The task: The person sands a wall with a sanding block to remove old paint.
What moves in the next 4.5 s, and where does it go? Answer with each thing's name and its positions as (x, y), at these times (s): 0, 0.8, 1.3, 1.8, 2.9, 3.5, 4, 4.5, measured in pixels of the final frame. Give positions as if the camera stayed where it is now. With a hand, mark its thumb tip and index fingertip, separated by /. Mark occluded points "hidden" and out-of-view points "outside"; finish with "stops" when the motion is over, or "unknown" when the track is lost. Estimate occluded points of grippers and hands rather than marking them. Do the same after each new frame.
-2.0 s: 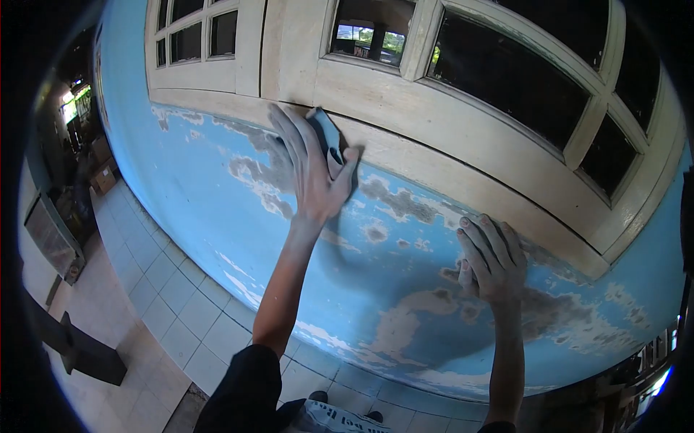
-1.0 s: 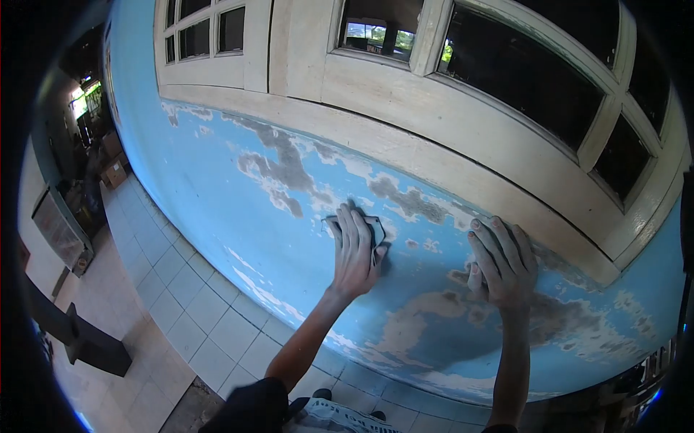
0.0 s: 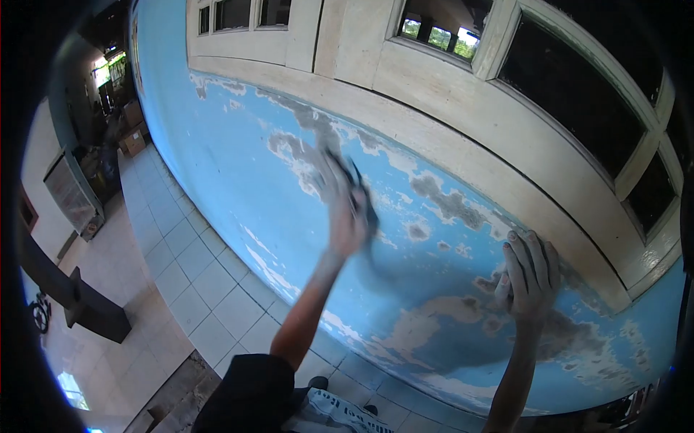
folded sandpaper sheet: (349, 184) (404, 236) (433, 219) (372, 183) (339, 155) (422, 195) (475, 236) (494, 282)
left hand: (364, 200)/(332, 165) (425, 241)/(400, 200) (457, 246)/(434, 201) (385, 214)/(359, 171) (355, 183)/(331, 150) (447, 218)/(416, 174) (489, 256)/(474, 216) (510, 297)/(513, 263)
right hand: (514, 273)/(508, 245) (513, 272)/(508, 247) (514, 273)/(510, 247) (515, 275)/(510, 248) (515, 274)/(512, 249) (515, 272)/(511, 249) (542, 288)/(539, 272) (553, 339)/(563, 322)

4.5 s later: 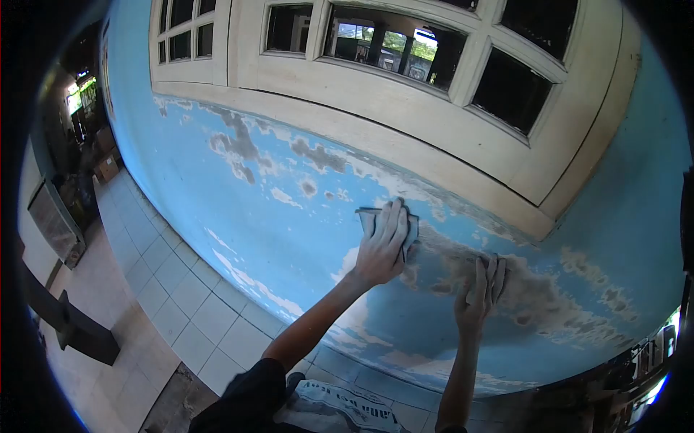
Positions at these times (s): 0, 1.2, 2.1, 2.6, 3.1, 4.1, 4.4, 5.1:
folded sandpaper sheet: (388, 225) (473, 261) (367, 241) (375, 247) (368, 242) (376, 255) (340, 233) (295, 290)
left hand: (413, 240)/(401, 203) (484, 275)/(497, 243) (379, 253)/(359, 225) (377, 268)/(391, 245) (376, 268)/(397, 263) (390, 276)/(411, 275) (342, 258)/(360, 246) (292, 283)/(297, 278)
right hand: (474, 280)/(482, 261) (517, 296)/(527, 277) (514, 294)/(524, 273) (515, 293)/(526, 271) (515, 294)/(526, 272) (513, 296)/(524, 272) (513, 295)/(524, 273) (300, 293)/(308, 284)

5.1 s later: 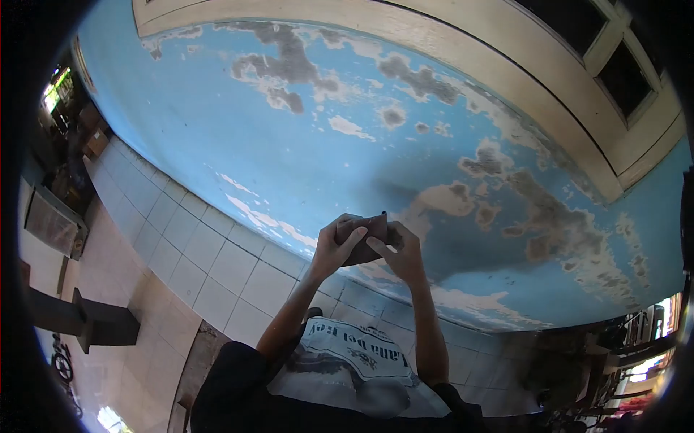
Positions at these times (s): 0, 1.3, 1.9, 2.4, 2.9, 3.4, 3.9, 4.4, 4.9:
folded sandpaper sheet: (363, 237) (331, 229) (303, 216) (312, 214) (315, 211) (313, 214) (368, 230) (354, 189) (358, 191)
left hand: (363, 230)/(365, 222) (314, 218)/(316, 207) (284, 194)/(294, 185) (289, 198)/(297, 184) (298, 194)/(303, 185) (299, 185)/(304, 179) (287, 150)/(296, 137) (280, 96)/(287, 83) (284, 98)/(293, 85)
right hand: (371, 240)/(376, 228) (344, 222)/(335, 218) (311, 217)/(320, 214) (328, 227)/(328, 225) (340, 225)/(346, 221) (320, 232)/(329, 219) (357, 232)/(368, 224) (331, 191)/(346, 165) (341, 190)/(356, 174)

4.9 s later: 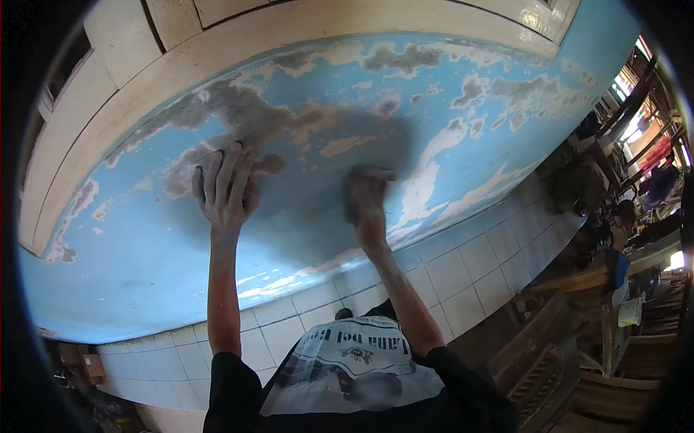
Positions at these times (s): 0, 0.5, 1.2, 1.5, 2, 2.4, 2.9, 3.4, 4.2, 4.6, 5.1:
folded sandpaper sheet: (369, 192) (343, 202) (393, 180) (413, 163) (418, 145) (396, 157) (450, 105) (387, 154) (392, 146) stops
right hand: (352, 204)/(356, 180) (348, 215)/(342, 189) (374, 195)/(372, 170) (389, 171)/(410, 146) (390, 149)/(434, 133) (364, 166)/(401, 143) (416, 109)/(454, 95) (388, 162)/(395, 143) (355, 158)/(395, 140) (384, 139)/(400, 120) (376, 138)/(386, 128)

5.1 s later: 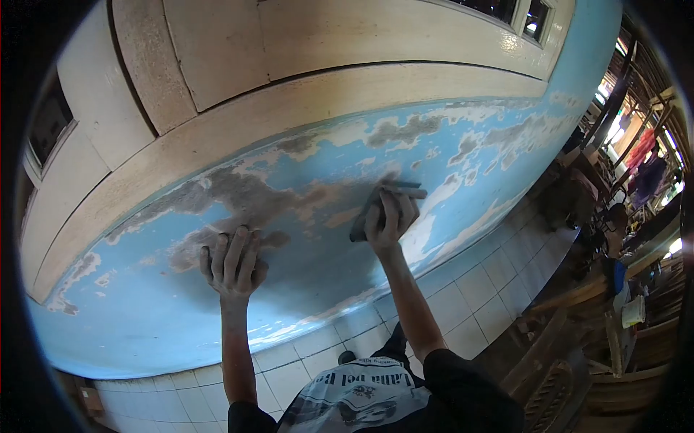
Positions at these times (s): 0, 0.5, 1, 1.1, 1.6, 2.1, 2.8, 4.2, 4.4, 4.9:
folded sandpaper sheet: (385, 208) (368, 227) (389, 206) (388, 207) (418, 183) (411, 198) (430, 180) (433, 165) (376, 211) (376, 216)
left hand: (249, 254)/(256, 233) (252, 252)/(257, 235) (249, 253)/(254, 236) (249, 253)/(254, 236) (248, 253)/(250, 235) (255, 255)/(246, 236) (252, 253)/(248, 235) (246, 246)/(249, 225) (249, 240)/(246, 213) (246, 230)/(240, 197)
right hand: (373, 204)/(382, 194) (345, 234)/(359, 209) (373, 214)/(387, 199) (372, 214)/(384, 201) (398, 188)/(430, 169) (413, 199)/(440, 186) (415, 190)/(442, 174) (404, 174)/(434, 154) (362, 208)/(392, 183) (373, 207)/(403, 188)

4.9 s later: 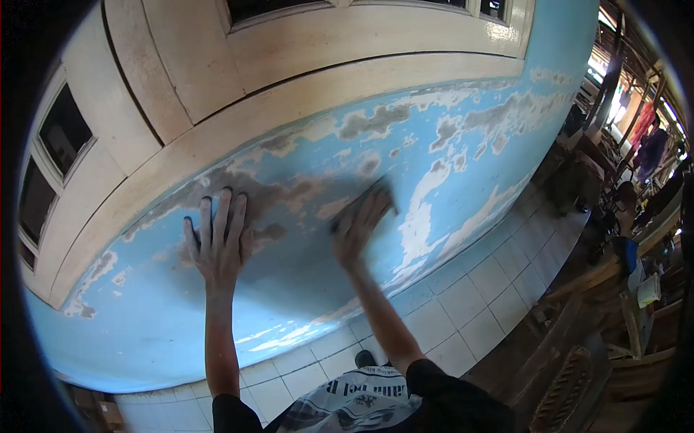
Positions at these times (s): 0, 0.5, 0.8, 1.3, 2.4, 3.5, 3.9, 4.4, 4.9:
folded sandpaper sheet: (365, 206) (384, 189) (352, 219) (331, 220) (367, 203) (401, 141) (381, 150) (381, 149) (334, 200)
right hand: (361, 198)/(389, 178) (366, 196)/(390, 177) (334, 221)/(359, 197) (305, 225)/(327, 196) (354, 205)/(383, 188) (368, 145)/(413, 120) (345, 163)/(390, 135) (346, 156)/(396, 135) (309, 205)/(348, 177)

